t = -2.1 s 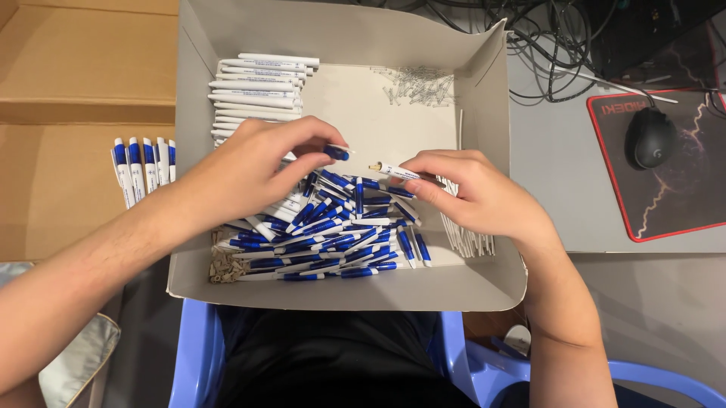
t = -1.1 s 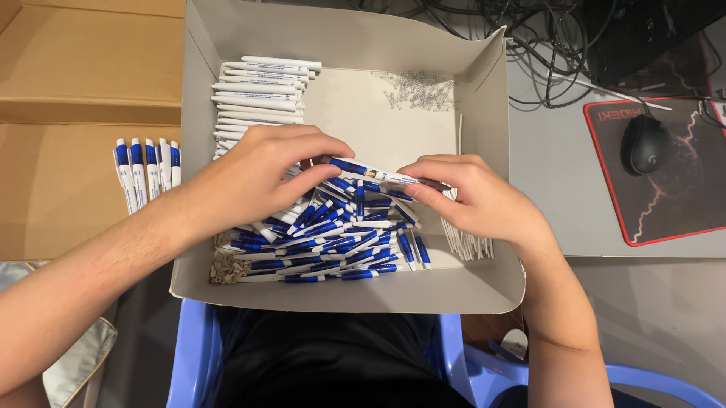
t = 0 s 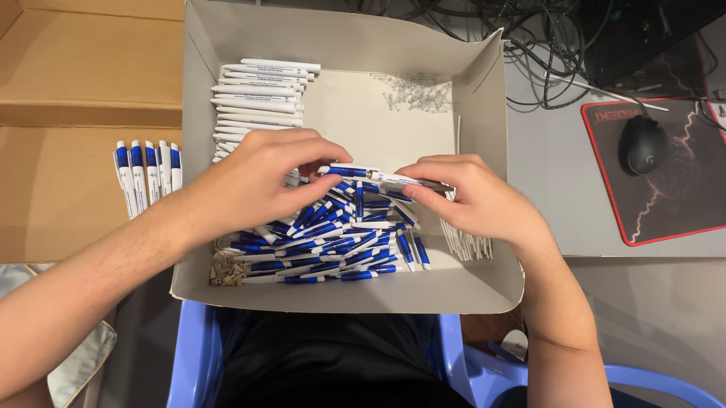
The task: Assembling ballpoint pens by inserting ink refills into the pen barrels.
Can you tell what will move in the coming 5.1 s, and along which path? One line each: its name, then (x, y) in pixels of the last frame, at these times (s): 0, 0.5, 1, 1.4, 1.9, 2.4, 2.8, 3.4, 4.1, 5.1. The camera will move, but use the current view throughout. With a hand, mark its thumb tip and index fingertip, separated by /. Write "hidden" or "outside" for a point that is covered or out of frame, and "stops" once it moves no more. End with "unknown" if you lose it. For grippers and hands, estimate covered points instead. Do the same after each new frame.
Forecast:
white pen barrel: (411, 181) (409, 182) (400, 192) (410, 192) (409, 194) (408, 201) (405, 205) (396, 209) (405, 207) (394, 208)
blue pen top with clip: (347, 171) (351, 183) (351, 193) (351, 194) (350, 196) (346, 205) (346, 208) stops
left hand: (332, 177)/(349, 166) (340, 190)/(355, 179) (347, 205)/(355, 195) (343, 204)/(358, 193) (337, 206)/(353, 194) (336, 214)/(356, 201) (333, 215)/(355, 203) stops
right hand: (407, 184)/(389, 185) (406, 186)/(387, 177) (407, 186)/(391, 199) (405, 199)/(395, 187) (402, 203)/(388, 192) (405, 201)/(392, 201) (406, 202)/(395, 206) (402, 201)/(399, 221) (402, 212)/(394, 205) (402, 204)/(399, 215)

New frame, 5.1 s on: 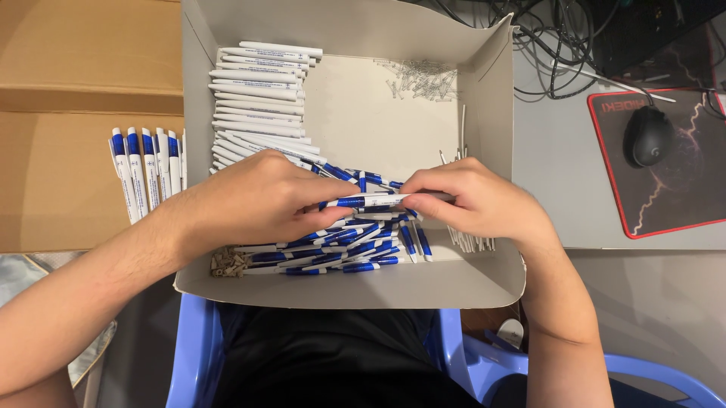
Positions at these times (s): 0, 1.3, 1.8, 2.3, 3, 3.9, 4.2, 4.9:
white pen barrel: (398, 199) (397, 192) (338, 121) (105, 189) (143, 204) hidden hidden hidden
blue pen top with clip: (348, 203) (348, 191) (214, 94) (63, 116) (136, 150) hidden hidden hidden
thin ink refill: hidden hidden hidden hidden (441, 191) (430, 187) (426, 183) (421, 184)
left hand: (339, 211)/(360, 200) (342, 200)/(364, 189) (215, 107)/(231, 87) (68, 91)/(54, 148) (125, 125)/(93, 144) (361, 77)/(368, 78) (377, 81)/(381, 93) (358, 91)/(360, 102)
right hand: (406, 195)/(404, 206) (408, 193)/(394, 202) (439, 196)/(386, 188) (413, 196)/(424, 209) (435, 193)/(465, 205) (441, 192)/(450, 197) (435, 189)/(443, 191) (434, 190)/(436, 190)

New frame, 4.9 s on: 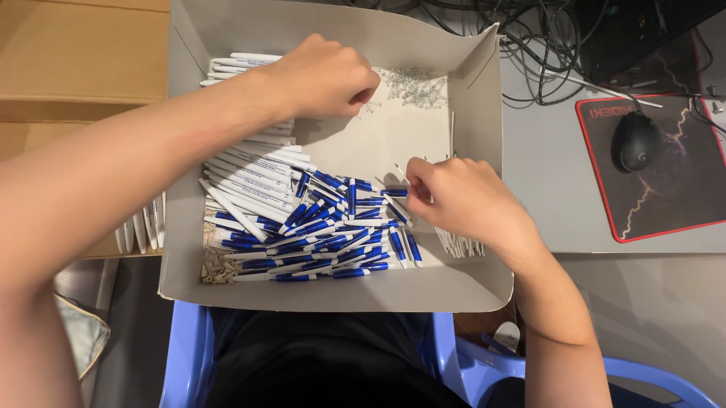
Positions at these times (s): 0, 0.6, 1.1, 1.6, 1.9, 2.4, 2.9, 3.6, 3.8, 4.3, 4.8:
thin ink refill: (411, 186) (399, 187) (393, 189) (389, 191) (389, 188) (392, 179) (398, 178) (394, 183) (392, 185) (388, 184) (387, 182)
small metal spring: (366, 107) (369, 168) (366, 172) (374, 183) (375, 182) (386, 170) (407, 164) (391, 175) (386, 177) hidden hidden
white pen barrel: hidden hidden hidden hidden hidden hidden (267, 165) (339, 147) (348, 165) (347, 169) (348, 180)
left hand: (349, 95)/(351, 105) (352, 165)/(359, 163) (351, 171)/(356, 168) (360, 182)/(364, 179) (362, 183)/(376, 171) (278, 163)/(283, 155) (278, 169)/(278, 167) (344, 149)/(343, 145) (349, 168)/(351, 160) (351, 176)/(351, 168) (351, 188)/(349, 176)
right hand: (423, 192)/(426, 192) (405, 193)/(407, 195) (403, 195)/(403, 199) (401, 193)/(398, 196) (399, 189)/(392, 191) (396, 186)/(392, 183) (402, 180)/(402, 176) (396, 187)/(401, 183) (392, 191)/(397, 184) (394, 193)/(393, 188) (392, 184)/(385, 183)

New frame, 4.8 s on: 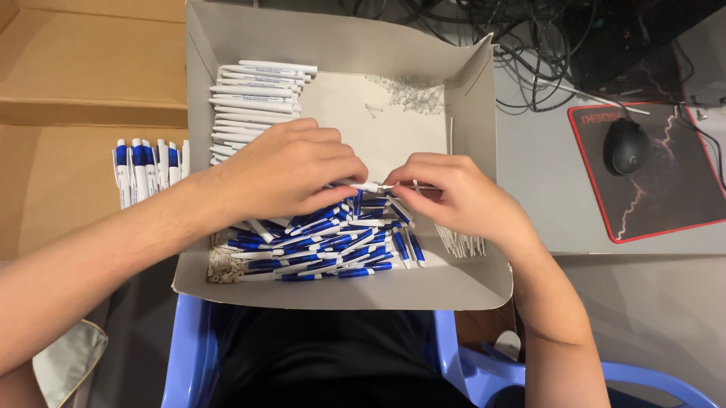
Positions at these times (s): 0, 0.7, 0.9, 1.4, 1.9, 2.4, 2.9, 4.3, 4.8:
white pen barrel: (353, 185) (357, 173) (360, 161) (384, 186) (393, 182) (392, 186) (392, 185) (394, 183) (399, 182)
small beige clicker piece: hidden hidden hidden hidden hidden hidden hidden (380, 154) (404, 164)
left hand: (356, 192)/(354, 181) (354, 181)/(370, 159) (358, 171)/(380, 142) (378, 201)/(388, 167) (216, 216)/(208, 242) (221, 228)/(209, 244) (223, 237)/(209, 251) (377, 158)/(389, 158) (399, 159)/(405, 163)
right hand: (395, 189)/(389, 188) (400, 188)/(383, 159) (396, 188)/(376, 163) (390, 202)/(381, 195) (393, 193)/(393, 192) (397, 195)/(383, 193) (396, 194)/(384, 192) (395, 197)/(400, 200) (398, 196)/(404, 198)

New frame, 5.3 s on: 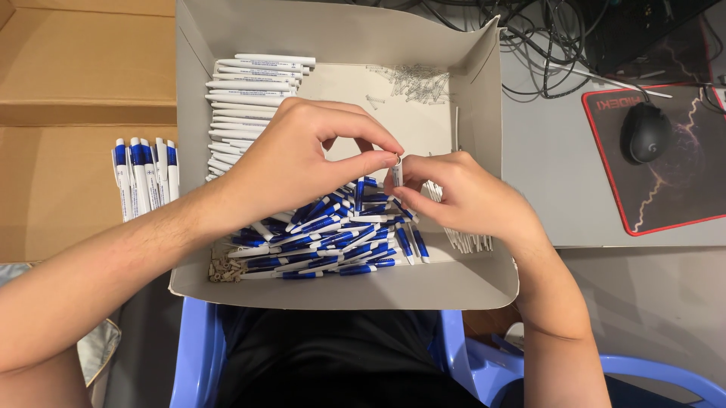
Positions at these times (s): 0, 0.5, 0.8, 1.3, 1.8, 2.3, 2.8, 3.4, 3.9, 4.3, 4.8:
small beige clicker piece: (398, 158) (394, 155) (393, 154) (396, 153) (395, 152) (401, 150) (392, 152) (382, 152) (368, 166) hidden hidden
blue pen top with clip: hidden hidden hidden hidden hidden hidden (371, 183) (342, 153) (343, 156) (343, 165) (336, 182)
left hand: (395, 158)/(402, 159) (395, 156)/(397, 153) (392, 153)/(394, 154) (391, 147)/(399, 153) (392, 153)/(398, 151) (368, 145)/(380, 131) (348, 191)/(359, 192) (334, 156)/(335, 147) (336, 156)/(339, 148) (338, 167)/(340, 159) (337, 199)/(341, 176)
right hand: (396, 191)/(406, 195) (394, 190)/(399, 195) (393, 189)/(400, 195) (394, 188)/(399, 194) (394, 189)/(404, 196) (397, 183)/(398, 189) (404, 185)/(396, 186) (398, 185)/(404, 194) (395, 193)/(397, 199) (398, 191)/(385, 189) (414, 184)/(392, 164)

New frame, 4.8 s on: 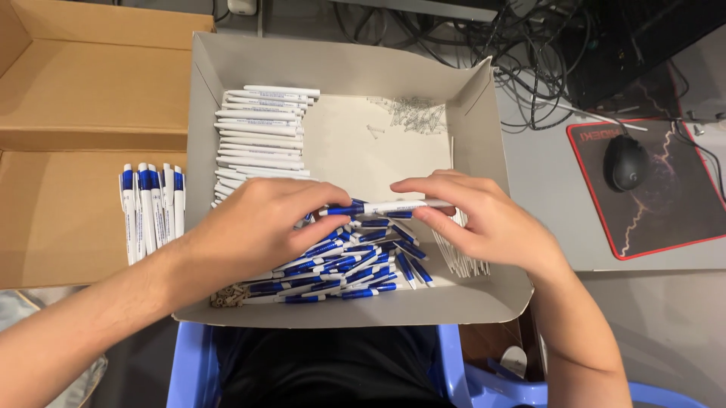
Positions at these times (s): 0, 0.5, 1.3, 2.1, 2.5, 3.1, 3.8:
white pen barrel: (407, 205) (394, 211) stops
right hand: (417, 212)/(396, 192) (410, 208)/(403, 217) (407, 217)/(396, 214) (405, 218)/(397, 219) (402, 220)/(397, 220) (399, 224)/(394, 219) (397, 217)/(393, 223)

